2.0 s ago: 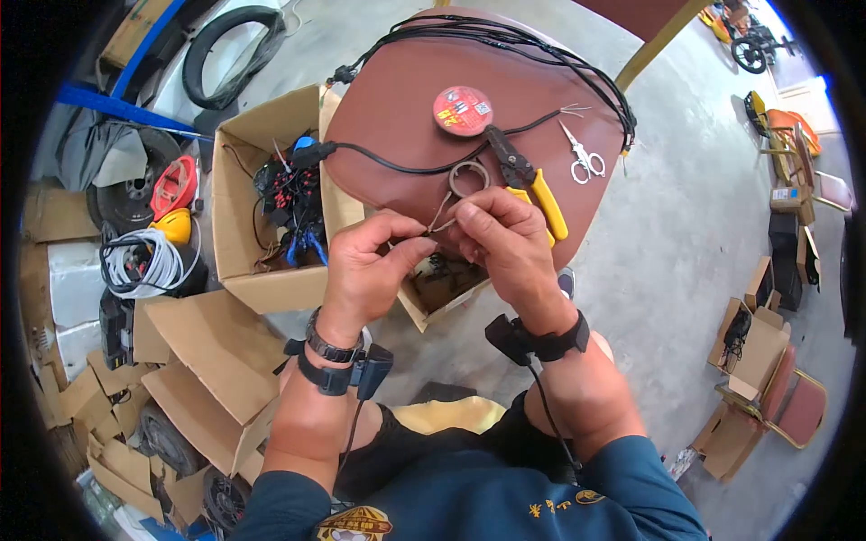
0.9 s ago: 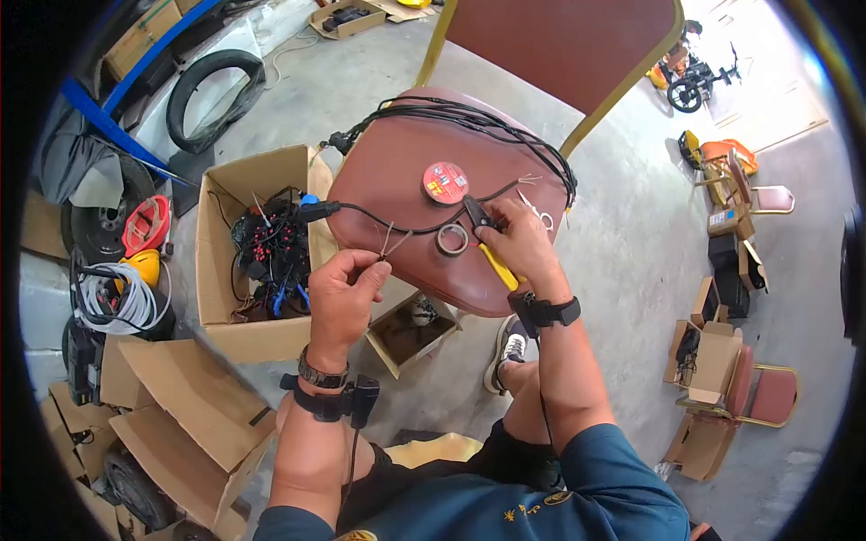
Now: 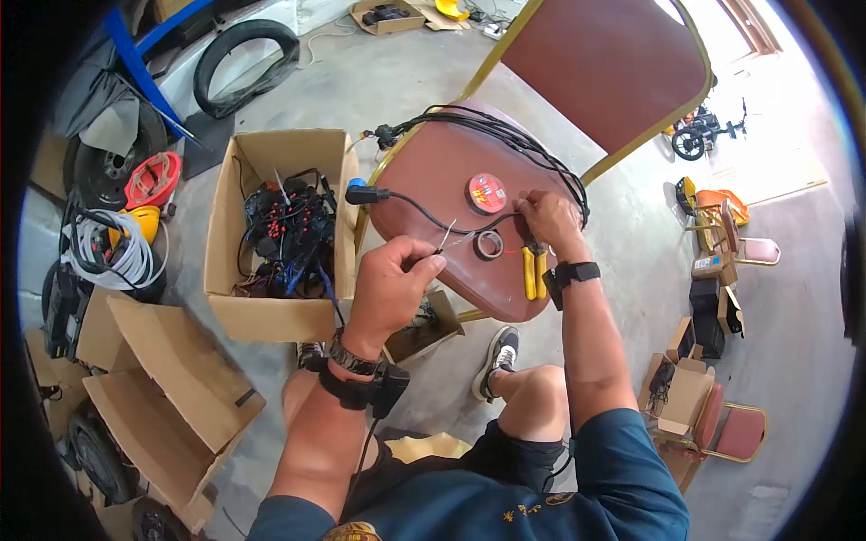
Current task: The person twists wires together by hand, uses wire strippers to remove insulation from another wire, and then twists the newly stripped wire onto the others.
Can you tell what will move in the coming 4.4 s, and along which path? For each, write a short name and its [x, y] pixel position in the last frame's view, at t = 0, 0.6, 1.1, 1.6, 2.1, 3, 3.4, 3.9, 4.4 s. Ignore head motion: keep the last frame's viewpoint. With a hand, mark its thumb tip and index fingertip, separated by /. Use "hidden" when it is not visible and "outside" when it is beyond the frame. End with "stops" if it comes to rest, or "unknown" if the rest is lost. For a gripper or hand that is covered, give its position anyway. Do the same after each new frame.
black cable with blue connector: [457, 231] [455, 217] [499, 224] [504, 308] [494, 322] [456, 305] [462, 299] [465, 292] [465, 282]
thin black cable with stripped ends: [438, 250] [439, 252] [384, 239] [421, 277] [443, 292] [439, 274] [442, 278] [440, 271] [451, 284]
left hand: [439, 260]/[437, 261] [439, 262]/[435, 262] [388, 250]/[385, 244] [423, 284]/[419, 276] [446, 300]/[446, 295] [444, 281]/[442, 274] [446, 285]/[443, 279] [447, 278]/[444, 272] [453, 291]/[450, 285]
right hand: [522, 202]/[526, 202] [551, 181]/[557, 180] [590, 169]/[596, 145] [502, 294]/[496, 282] [503, 304]/[489, 303] [479, 307]/[471, 307] [483, 304]/[478, 303] [484, 300]/[485, 297] [483, 294]/[489, 289]

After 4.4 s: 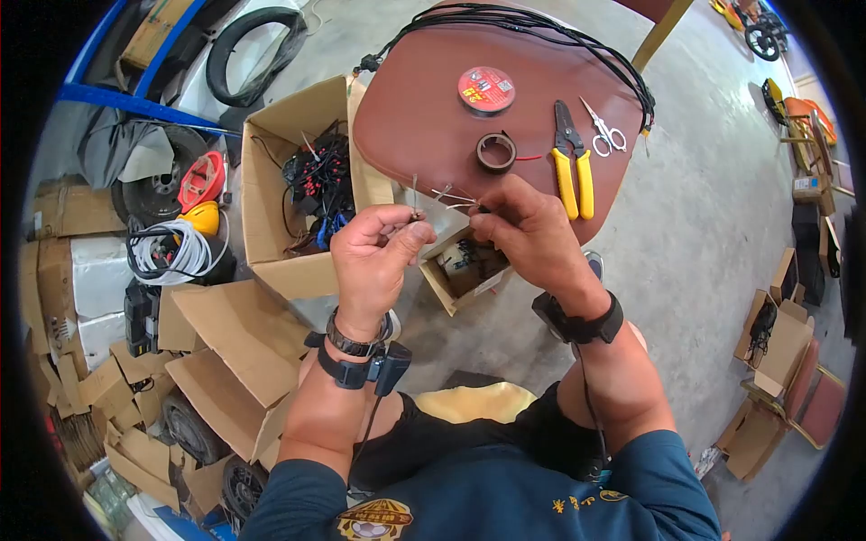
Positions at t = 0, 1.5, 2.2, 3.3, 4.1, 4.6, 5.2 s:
black cable with blue connector: [480, 207] [477, 206] [470, 210] [465, 221] [465, 235] [464, 230] [469, 242]
thin black cable with stripped ends: [417, 215] [411, 209] [419, 206] [428, 216] [442, 226] stops
left hand: [420, 224]/[418, 216] [411, 217]/[417, 205] [422, 218]/[427, 197] [436, 221]/[442, 210] [443, 232]/[444, 226] stops
right hand: [478, 222]/[489, 213] [466, 214]/[460, 219] [462, 222]/[458, 238] [459, 234]/[462, 249] [457, 245]/[452, 223] [462, 238]/[459, 214] [471, 228]/[468, 217]

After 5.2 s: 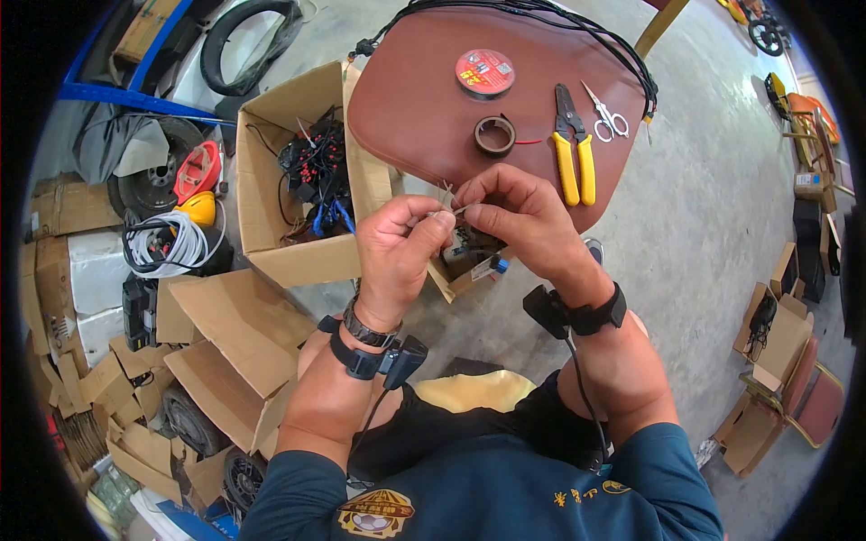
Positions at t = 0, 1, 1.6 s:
left hand: [442, 216]/[445, 211] [422, 210]/[425, 205] [452, 227]/[452, 220]
right hand: [469, 213]/[466, 202] [495, 194]/[473, 192] [471, 216]/[465, 223]

